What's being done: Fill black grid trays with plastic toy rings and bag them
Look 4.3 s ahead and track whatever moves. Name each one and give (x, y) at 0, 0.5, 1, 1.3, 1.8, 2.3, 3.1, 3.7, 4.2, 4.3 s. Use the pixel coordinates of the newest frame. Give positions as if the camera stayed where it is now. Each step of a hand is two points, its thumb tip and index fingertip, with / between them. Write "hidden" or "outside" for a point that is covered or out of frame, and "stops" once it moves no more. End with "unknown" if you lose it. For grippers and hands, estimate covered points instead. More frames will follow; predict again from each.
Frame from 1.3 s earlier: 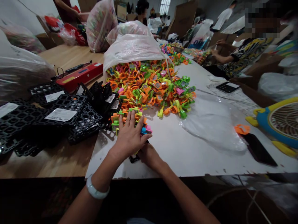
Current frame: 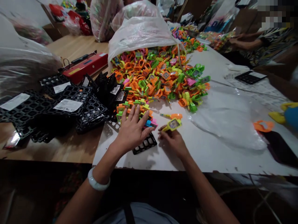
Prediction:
yellow toy ring: (173, 125) (152, 137) hidden hidden hidden hidden hidden hidden hidden hidden
orange toy ring: (176, 116) (176, 116) (178, 115) (172, 119) (160, 129) (154, 137) hidden hidden hidden hidden
green toy ring: hidden hidden hidden hidden hidden hidden (164, 118) (164, 117) (161, 130) (160, 130)
right hand: (161, 130)/(161, 129) (145, 139)/(145, 134) (165, 120)/(161, 116) (166, 128)/(167, 126) (149, 137)/(149, 134) (146, 137)/(144, 133) (177, 111)/(174, 104) (166, 127)/(166, 128) (152, 133)/(151, 133) (152, 134)/(149, 132)

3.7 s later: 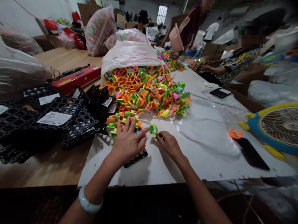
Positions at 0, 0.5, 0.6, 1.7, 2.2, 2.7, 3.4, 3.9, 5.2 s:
green toy ring: (153, 129) (151, 142) (150, 142) (149, 132) stops
yellow toy ring: (165, 113) (165, 113) (165, 113) (166, 123) (165, 134) (153, 164) (130, 160) hidden hidden
left hand: (145, 139)/(148, 129) (145, 138)/(147, 129) (146, 138)/(148, 127) (150, 137)/(151, 129) (144, 141)/(145, 129) (143, 139)/(145, 129) (142, 139)/(145, 129) (137, 152)/(141, 136) (143, 136)/(144, 124)
right hand: (156, 138)/(156, 139) (143, 146)/(142, 145) (143, 146)/(140, 144) (161, 130)/(161, 129) (162, 144)/(163, 145) (139, 159)/(140, 156) (131, 162)/(126, 156) (155, 159)/(149, 162) (153, 146)/(154, 146)

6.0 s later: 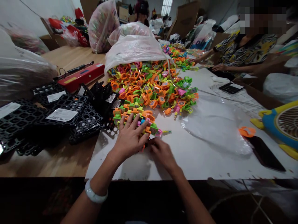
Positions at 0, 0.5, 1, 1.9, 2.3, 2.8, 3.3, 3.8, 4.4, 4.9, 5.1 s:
pink toy ring: (160, 133) (164, 137) (155, 139) (149, 145) (149, 145) (149, 145) hidden hidden hidden hidden hidden
orange toy ring: hidden (153, 119) (153, 119) (155, 119) (171, 128) (157, 139) (156, 139) (162, 137) (154, 141) stops
orange toy ring: (168, 111) (168, 111) (168, 111) (168, 111) (168, 111) (168, 111) (168, 111) (168, 111) (168, 111) (164, 118) (168, 122)
left hand: (148, 133)/(149, 120) (147, 133)/(149, 120) (146, 133)/(148, 120) (156, 134)/(155, 122) (154, 135)/(154, 122) (155, 134)/(154, 122) (154, 136)/(154, 123) (152, 134)/(155, 123) (156, 137)/(158, 126) stops
right hand: (151, 143)/(147, 142) (153, 143)/(155, 142) (146, 146)/(145, 142) (159, 132)/(156, 130) (160, 134)/(160, 134) (147, 146)/(145, 143) (149, 147)/(147, 144) (152, 144)/(149, 146) (152, 138)/(147, 138) (171, 119)/(168, 119) (166, 127)/(165, 128)

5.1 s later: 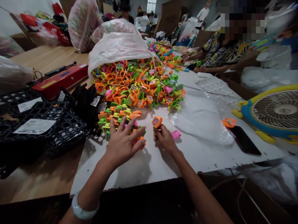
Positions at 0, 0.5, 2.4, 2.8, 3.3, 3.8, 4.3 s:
orange toy ring: (157, 123) (150, 143) hidden hidden hidden hidden hidden
clear plastic bag: hidden hidden (183, 151) (177, 153) (170, 167) (161, 137) (143, 99)
left hand: (144, 139)/(146, 128) (144, 141)/(146, 128) (184, 118)/(170, 119) (176, 124)/(166, 124) (178, 122)/(162, 137) (168, 132)/(160, 136) (112, 91)/(114, 90)
right hand: (156, 128)/(156, 129) (144, 143)/(140, 142) (192, 127)/(191, 133) (201, 139)/(190, 141) (173, 139)/(169, 135) (171, 122)/(165, 116) (175, 88)/(172, 86)

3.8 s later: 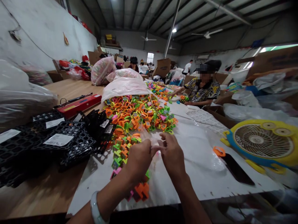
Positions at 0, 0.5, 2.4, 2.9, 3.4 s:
black grid tray: (129, 168) (129, 168) (124, 217) outside outside
clear plastic bag: (154, 152) (142, 123) (129, 162) (129, 170) (129, 187)
left hand: (158, 148)/(152, 151) (120, 117)/(122, 116) (111, 183)/(111, 183) (110, 183)/(108, 178) (105, 212)/(109, 206)
right hand: (160, 141)/(157, 136) (163, 117)/(162, 116) (135, 183)/(132, 179) unknown

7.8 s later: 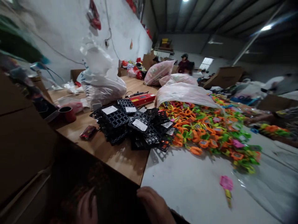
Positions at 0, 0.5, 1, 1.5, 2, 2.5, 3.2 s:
pink toy ring: (226, 184) (226, 184) (229, 185) (226, 183) (193, 162) (187, 165) (182, 163)
black grid tray: (141, 129) (152, 127) (196, 173) (211, 197) (209, 199) (211, 198) (207, 199)
left hand: (91, 193)/(90, 193) (138, 125)/(144, 122) (168, 156)/(164, 144) (186, 172)/(180, 161) (186, 180)/(183, 166) (186, 181)/(183, 166) (182, 170)/(183, 168)
right hand: (138, 206)/(131, 203) (186, 179)/(181, 176) (230, 190)/(239, 198) (223, 185)/(222, 191) (188, 164)/(185, 165) (193, 158)/(188, 154) (203, 163)/(206, 165)

